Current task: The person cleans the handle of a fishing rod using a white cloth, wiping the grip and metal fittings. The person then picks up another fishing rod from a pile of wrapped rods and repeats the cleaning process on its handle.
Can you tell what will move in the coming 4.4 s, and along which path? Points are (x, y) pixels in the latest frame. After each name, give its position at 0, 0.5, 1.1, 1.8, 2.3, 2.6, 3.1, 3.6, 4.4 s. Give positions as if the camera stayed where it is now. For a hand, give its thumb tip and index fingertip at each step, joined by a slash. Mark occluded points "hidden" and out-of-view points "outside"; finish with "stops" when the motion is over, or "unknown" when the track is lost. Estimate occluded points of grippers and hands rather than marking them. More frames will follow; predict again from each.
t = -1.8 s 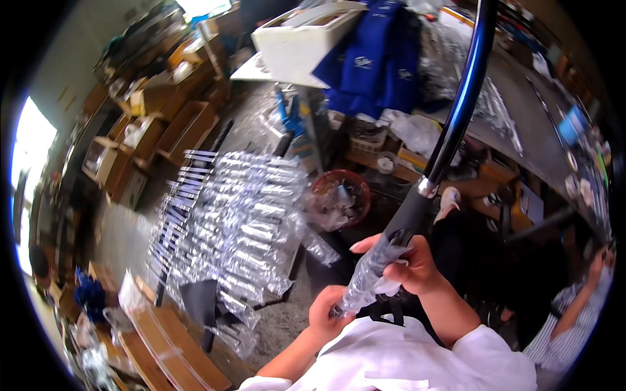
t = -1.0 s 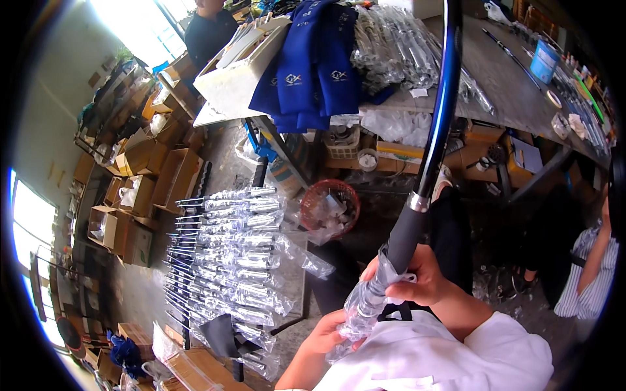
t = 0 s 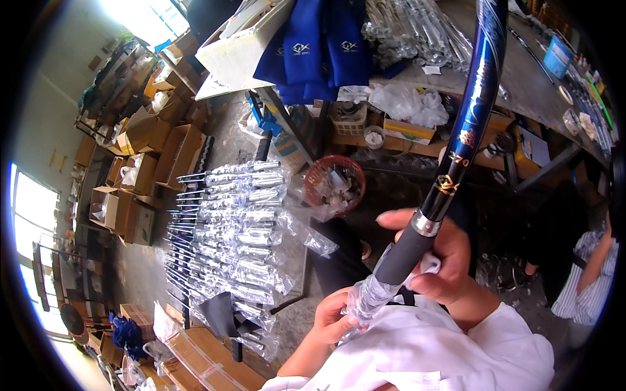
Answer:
blue and black fishing rod in clear plastic sleeve: (424, 224) (443, 229) (453, 238) (415, 194) (428, 193) (433, 189) (429, 188) (431, 194) (398, 192)
white cloth: (427, 265) (432, 266) (441, 273) (427, 249) (393, 225) (430, 221) (423, 226) (442, 225) (400, 257)
left hand: (356, 318)/(365, 310) (358, 322)/(369, 314) (358, 323)/(377, 323) (360, 320)/(370, 303) (371, 323)/(369, 302) (373, 323)/(369, 300) (376, 312)/(368, 299) (376, 323)/(378, 303) (361, 316)/(377, 293)
right hand: (401, 285)/(391, 238) (438, 256)/(414, 237) (467, 258)/(424, 234) (460, 234)/(436, 206) (403, 264)/(403, 245) (414, 259)/(422, 231) (422, 253)/(420, 233) (427, 259)/(429, 236) (420, 272)/(409, 271)

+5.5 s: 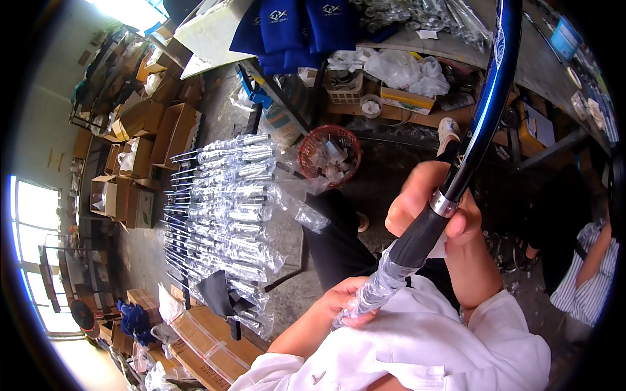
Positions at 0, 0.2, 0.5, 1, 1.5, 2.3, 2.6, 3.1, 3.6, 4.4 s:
blue and black fishing rod in clear plastic sleeve: (442, 205) (444, 203) (439, 186) (417, 191) (400, 209) (300, 172) (175, 211) hidden hidden hidden
white cloth: (437, 248) (433, 250) (426, 239) (423, 225) (408, 244) (371, 266) (406, 257) (419, 261) (490, 135) (507, 42)
left hand: (342, 302)/(373, 302) (352, 304)/(376, 303) (357, 302)/(372, 295) (357, 301)/(357, 291) (350, 307)/(349, 293) (311, 297)/(312, 284) (241, 256)/(242, 258) (227, 247)/(221, 255) (218, 252)/(208, 258) (239, 237)/(231, 235)
right hand: (457, 234)/(428, 208) (459, 236)/(420, 209) (437, 215)/(410, 197) (390, 273)/(370, 229) (370, 290)/(343, 244) (334, 264)/(319, 213) (383, 227)/(375, 198) (395, 231)/(388, 222) (498, 101)/(492, 95) (422, 0)/(433, 1)

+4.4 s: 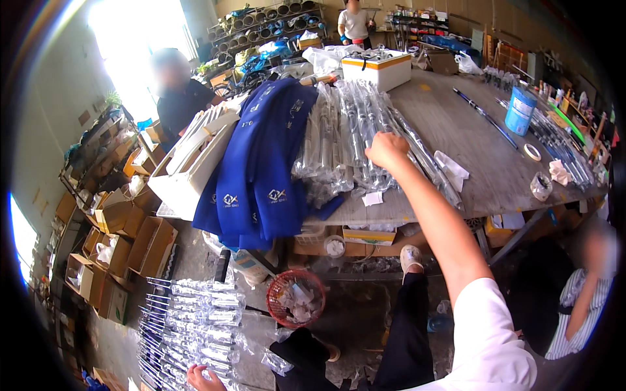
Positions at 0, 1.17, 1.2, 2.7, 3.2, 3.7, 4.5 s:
blue and black fishing rod in clear plastic sleeve: (375, 130) (380, 137) (376, 143) (450, 203) (436, 341) (402, 376) (405, 355)
left hand: (210, 372)/(203, 369) (300, 235)/(261, 174) (319, 196)/(274, 139) (442, 355)/(423, 305) (410, 390)/(400, 356) outside/(375, 381) (412, 375)/(389, 362)
right hand: (371, 150)/(382, 146) (381, 279)/(387, 270) (378, 297)/(385, 289) (361, 376)/(363, 374) outside/(393, 380) outside/(419, 379) (411, 371)/(412, 361)

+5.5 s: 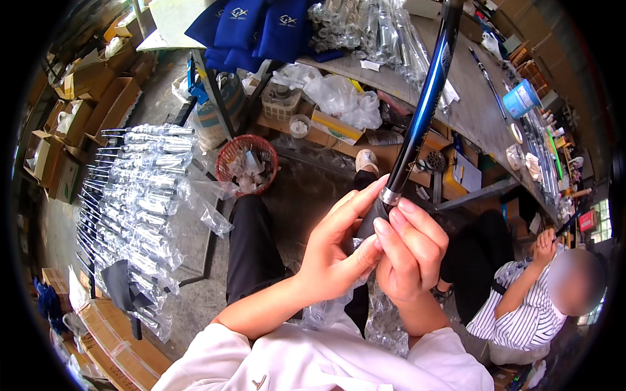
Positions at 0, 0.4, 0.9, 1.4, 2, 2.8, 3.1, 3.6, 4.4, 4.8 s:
blue and black fishing rod in clear plastic sleeve: (390, 196) (394, 195) (398, 191) (385, 184) (390, 194) (396, 193) (401, 195) (397, 192) (382, 191) (390, 190)
left hand: (386, 241)/(382, 184) (388, 241)/(394, 191) (389, 228)/(382, 186) (383, 230)/(381, 198) (385, 247)/(371, 206) (385, 235)/(373, 188) (391, 232)/(391, 184) (384, 196)/(406, 200) (359, 198)/(385, 184) (372, 226)/(372, 181)
right hand: (377, 231)/(386, 219) (392, 220)/(399, 207) (398, 219)/(409, 210) (379, 217)/(388, 207) (391, 223)/(398, 207) (393, 217)/(409, 208) (395, 226)/(405, 221) (386, 221)/(396, 207) (372, 231)/(390, 197) (373, 243)/(376, 187)

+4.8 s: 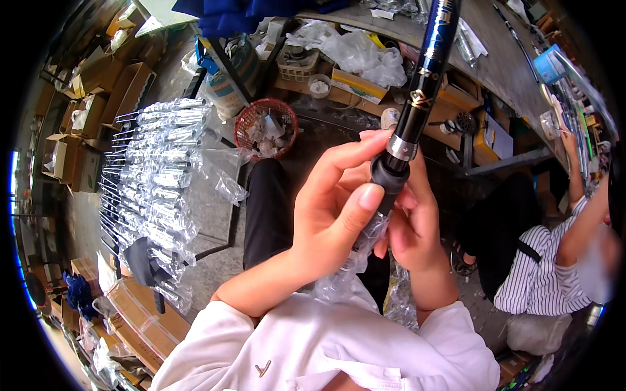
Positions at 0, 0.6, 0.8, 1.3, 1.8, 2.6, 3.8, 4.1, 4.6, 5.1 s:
blue and black fishing rod in clear plastic sleeve: (401, 149) (432, 169) (425, 165) (394, 145) (442, 148) (473, 170) (454, 160) (431, 135) (389, 106) (367, 95)
left hand: (374, 197)/(376, 137) (387, 189)/(410, 182) (381, 198)/(402, 184) (359, 190)/(355, 180) (461, 137)/(473, 192) (433, 194)/(448, 158) (367, 122)/(366, 84) (324, 140)/(322, 132) (323, 97)/(339, 61) (338, 162)/(347, 79)
right hand: (378, 218)/(385, 145) (334, 297)/(318, 280) (331, 294)/(315, 282) (325, 280)/(313, 274) (333, 290)/(326, 288) (349, 290)/(338, 288) (329, 285)/(325, 285) (322, 267)/(320, 269) (309, 236)/(307, 237) (303, 227)/(303, 228)

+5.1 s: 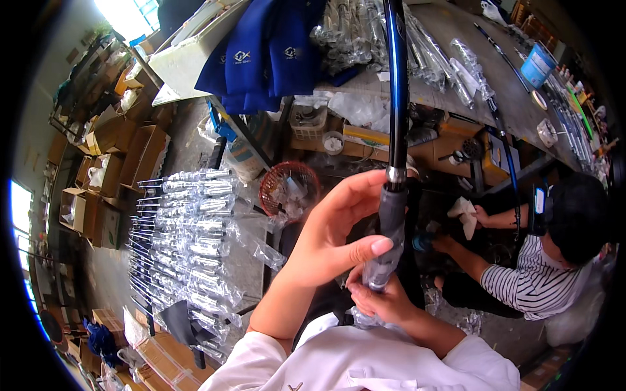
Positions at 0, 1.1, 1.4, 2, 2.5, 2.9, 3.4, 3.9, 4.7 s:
blue and black fishing rod in clear plastic sleeve: (396, 176) (387, 224) (381, 221) (403, 201) (381, 212) (395, 212) (488, 41) (522, 61) (506, 70)
left hand: (390, 245)/(383, 172) (376, 274)/(365, 239) (385, 261)/(363, 213) (380, 235)/(358, 187) (368, 230)/(363, 205) (375, 214)/(380, 197) (316, 236)/(315, 234) (290, 243)/(291, 242) (370, 224)/(376, 221)
right hand: (353, 286)/(352, 287) (350, 318)/(347, 304) (349, 316)/(345, 303) (351, 308)/(349, 303) (344, 309)/(345, 306) (346, 309)/(345, 306) (456, 228)/(448, 193) (527, 104)/(535, 98) (497, 114)/(510, 112)

